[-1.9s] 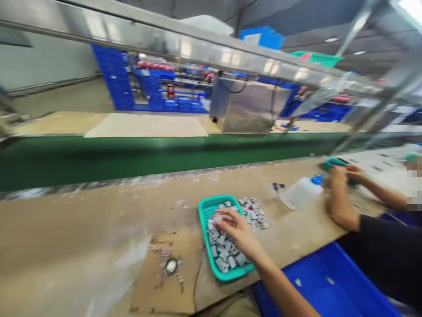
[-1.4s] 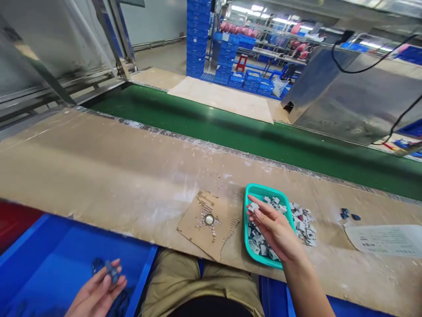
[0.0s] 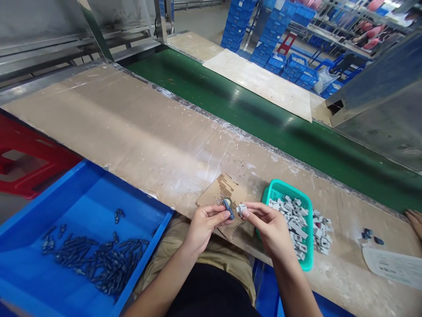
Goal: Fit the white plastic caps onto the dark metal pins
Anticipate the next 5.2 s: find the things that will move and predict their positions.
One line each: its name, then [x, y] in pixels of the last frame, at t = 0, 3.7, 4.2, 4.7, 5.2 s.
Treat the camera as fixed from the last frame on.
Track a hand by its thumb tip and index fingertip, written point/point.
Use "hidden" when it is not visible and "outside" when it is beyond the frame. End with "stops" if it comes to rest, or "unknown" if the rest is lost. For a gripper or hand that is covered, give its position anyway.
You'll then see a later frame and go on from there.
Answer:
white plastic cap: [242, 210] [372, 179] stops
dark metal pin: [228, 208] [365, 179] stops
white plastic cap: hidden [308, 205] [335, 207] [282, 199] [226, 203]
dark metal pin: hidden hidden hidden [143, 213] [199, 219]
right hand: [242, 211]/[241, 205] [283, 199]/[286, 194] [317, 206]/[303, 199] [274, 203]/[272, 196] [231, 203]/[224, 201]

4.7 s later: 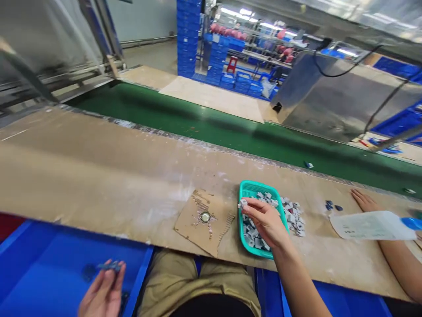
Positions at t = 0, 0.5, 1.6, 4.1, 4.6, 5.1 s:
white plastic cap: [243, 203] [199, 222] [208, 245] [273, 158] stops
dark metal pin: [110, 266] [178, 249] [212, 249] [276, 160] stops
white plastic cap: hidden hidden hidden hidden [245, 205] [230, 213]
left hand: [122, 268]/[120, 267] [175, 254]/[177, 247] [203, 262]/[212, 258] unknown
right hand: [242, 208]/[241, 201] [209, 220]/[202, 219] [213, 246]/[215, 240] [247, 204]/[244, 198] [245, 205]/[245, 203] [230, 214]/[228, 207]

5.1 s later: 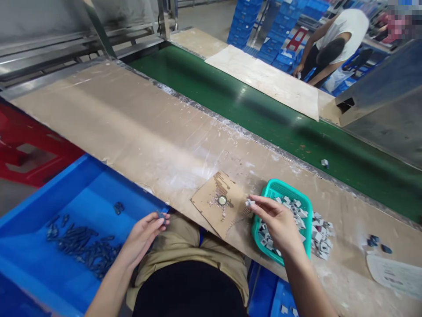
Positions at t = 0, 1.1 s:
white plastic cap: [250, 203] [231, 213]
dark metal pin: [162, 216] [216, 211]
left hand: [165, 219]/[164, 218] [216, 217]/[216, 212]
right hand: [251, 204]/[249, 197] [231, 214]/[237, 202]

